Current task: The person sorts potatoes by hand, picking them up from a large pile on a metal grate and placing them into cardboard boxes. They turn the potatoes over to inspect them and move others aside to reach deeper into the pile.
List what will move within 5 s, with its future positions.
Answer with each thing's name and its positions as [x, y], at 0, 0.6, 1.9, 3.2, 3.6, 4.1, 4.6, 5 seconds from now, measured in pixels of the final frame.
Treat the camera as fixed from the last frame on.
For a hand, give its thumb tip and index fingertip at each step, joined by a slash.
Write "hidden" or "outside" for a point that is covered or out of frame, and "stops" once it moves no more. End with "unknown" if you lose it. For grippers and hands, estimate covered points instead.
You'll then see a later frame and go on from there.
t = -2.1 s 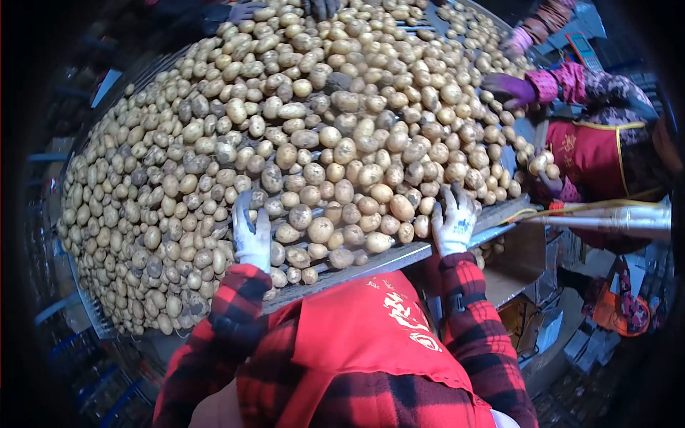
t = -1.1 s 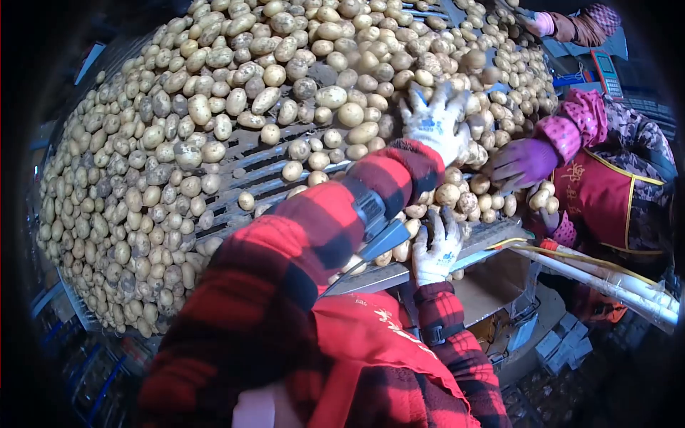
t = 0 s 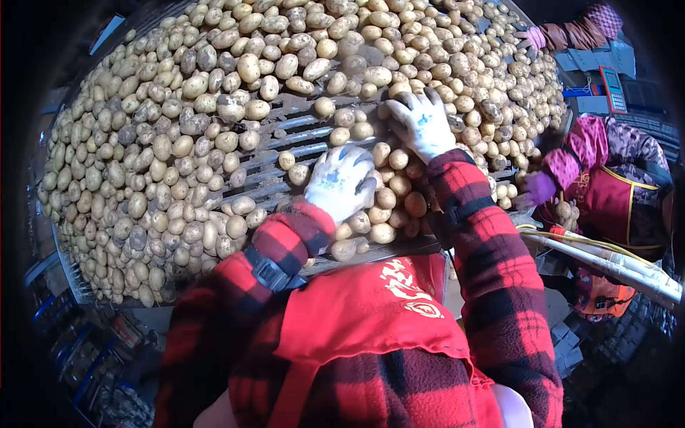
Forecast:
handful of small potatoes: hidden hidden [323, 208] [290, 237] [282, 250] [279, 222] [298, 204] [291, 196]
left hand: [371, 184]/[369, 165] [348, 228]/[354, 215] [326, 180]/[343, 180] [275, 225]/[287, 223] [284, 247]/[291, 240] [266, 201]/[287, 183] [272, 178]/[296, 167] [267, 177]/[292, 159]
right hand: [392, 122]/[386, 105] [437, 177]/[443, 158] [347, 126]/[339, 107] [283, 195]/[265, 169] [206, 154]/[209, 149] [296, 164]/[292, 143] [366, 85]/[362, 76] [352, 80]/[352, 76]

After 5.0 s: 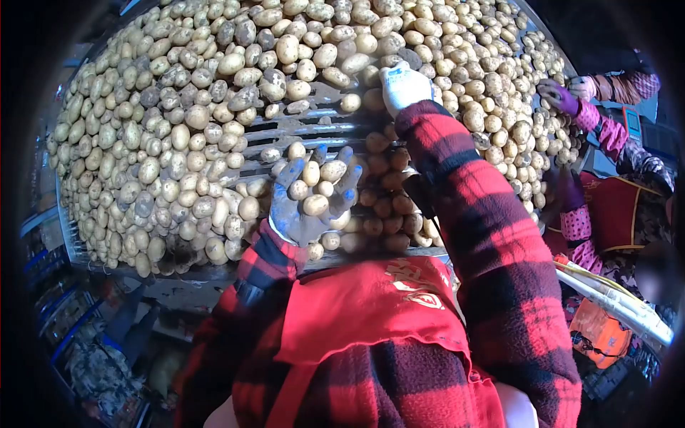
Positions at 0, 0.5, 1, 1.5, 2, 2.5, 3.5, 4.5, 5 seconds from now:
handful of small potatoes: [316, 185] [337, 193] [309, 197] [282, 224] [316, 206] [414, 247] [465, 210] hidden hidden
handful of small potatoes: hidden hidden hidden hidden [437, 190] [482, 310] hidden hidden hidden
left hand: [294, 162]/[322, 148] [315, 167]/[341, 156] [283, 179]/[307, 163] [254, 214]/[272, 193] [287, 185]/[316, 170] [417, 219]/[440, 224] [491, 209]/[493, 171] [437, 269]/[458, 262] [337, 39]/[336, 20]
right hand: [390, 81]/[390, 77] [392, 94]/[393, 86] [320, 136]/[304, 116] [274, 121]/[275, 113] [443, 187]/[424, 165] [498, 315]/[500, 303] [493, 210]/[493, 189] [507, 270]/[516, 263] [465, 225]/[479, 212]

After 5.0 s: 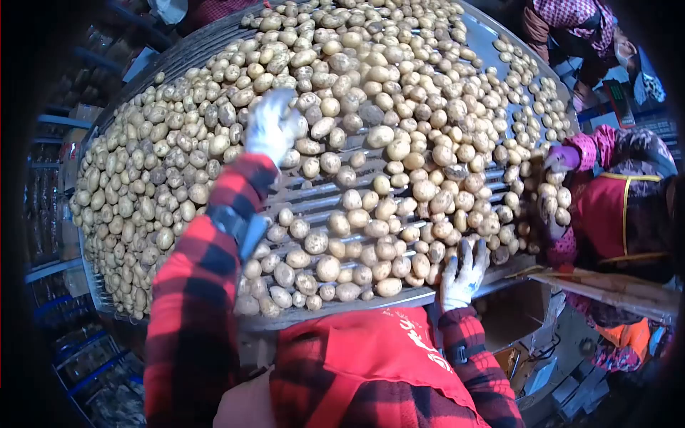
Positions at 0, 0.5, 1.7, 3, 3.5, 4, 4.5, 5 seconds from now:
large oval brownish potato: hidden hidden hidden hidden hidden [298, 232] [296, 237] [291, 245]
left hand: [296, 112]/[292, 94] [305, 75]/[287, 60] [332, 264]/[337, 249] [322, 225]/[314, 200] [316, 228]/[309, 206] [280, 223]/[296, 214] [284, 219]/[293, 207] [290, 219]/[304, 211]
right hand: [453, 259]/[464, 243] [453, 257]/[464, 238] [279, 160]/[271, 137] [273, 60]/[261, 49] [356, 145]/[340, 130] [275, 187]/[266, 167] [295, 152]/[276, 133] [344, 101]/[335, 80]

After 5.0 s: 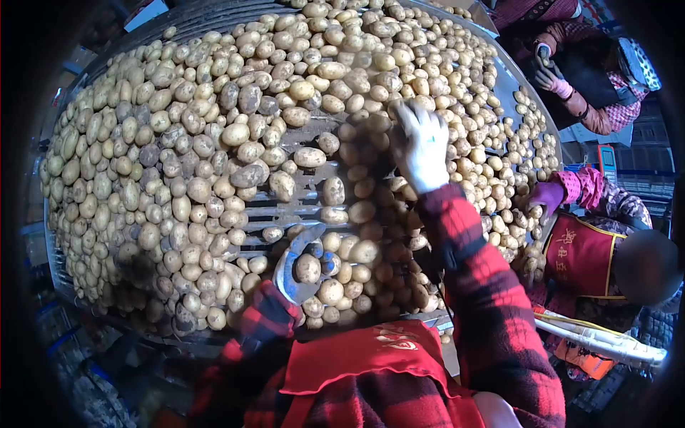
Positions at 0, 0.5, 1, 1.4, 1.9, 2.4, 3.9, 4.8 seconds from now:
large oval brownish potato: [307, 269] [307, 253] [311, 242] [328, 251] [314, 232] [324, 244] [482, 353] hidden
large oval yellow potato: hidden [357, 120] [319, 209] [336, 218] [325, 200] [331, 212] [476, 343] hidden
left hand: [311, 241]/[325, 233] [306, 215]/[325, 204] [309, 202]/[329, 192] [328, 221]/[345, 217] [322, 214]/[345, 198] [312, 197]/[340, 195] [427, 327]/[447, 307] [344, 271]/[351, 256]
right hand: [396, 129]/[396, 105] [362, 118]/[356, 109] [383, 60]/[382, 57] [325, 43]/[324, 35] [285, 50]/[274, 31] [344, 103]/[346, 87] [491, 357]/[491, 347] [459, 303]/[471, 288]

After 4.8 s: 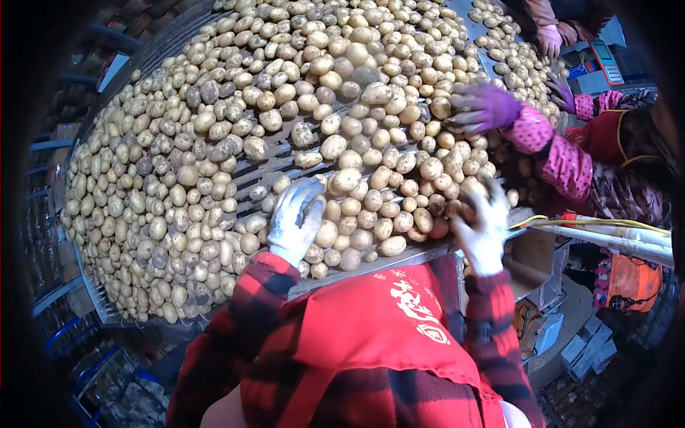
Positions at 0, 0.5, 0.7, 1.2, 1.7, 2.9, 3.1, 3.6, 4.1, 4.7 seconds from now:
left hand: [318, 204]/[321, 187] [345, 166]/[339, 137] [350, 165]/[343, 134] [371, 172]/[359, 135] [344, 139]/[340, 117] [352, 109]/[349, 91] [303, 104]/[290, 86] [281, 47]/[262, 38] [401, 62]/[391, 45] [252, 64]/[249, 59]
right hand: [461, 215]/[467, 193] [448, 222]/[462, 200] [433, 197]/[445, 173] [373, 100]/[363, 82] [448, 94]/[453, 75] [446, 205]/[455, 178] stops

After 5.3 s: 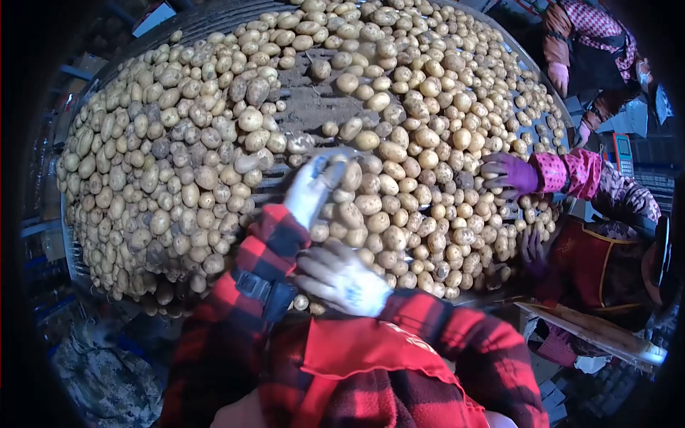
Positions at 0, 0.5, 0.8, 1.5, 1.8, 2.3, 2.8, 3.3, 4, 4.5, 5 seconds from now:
handful of small potatoes: hidden hidden hidden hidden hidden hidden hidden hidden [430, 305] [475, 333] [527, 357]
left hand: [338, 163]/[344, 155] [383, 190]/[373, 176] [436, 190]/[432, 177] [377, 308]/[396, 286] [308, 288]/[310, 257] [376, 251]/[389, 240] [382, 274]/[390, 263] [404, 269]/[411, 263] [418, 302]/[430, 291] [447, 309]/[464, 300] [427, 327]/[453, 320]
right hand: [325, 291]/[305, 270] [343, 243]/[337, 217] [423, 194]/[434, 176] [432, 323]/[428, 310] [444, 327]/[444, 316] [449, 285]/[449, 270] [426, 267]/[425, 264] [456, 262]/[458, 252] [441, 296]/[423, 271] [486, 334]/[486, 312] [525, 358]/[525, 354]

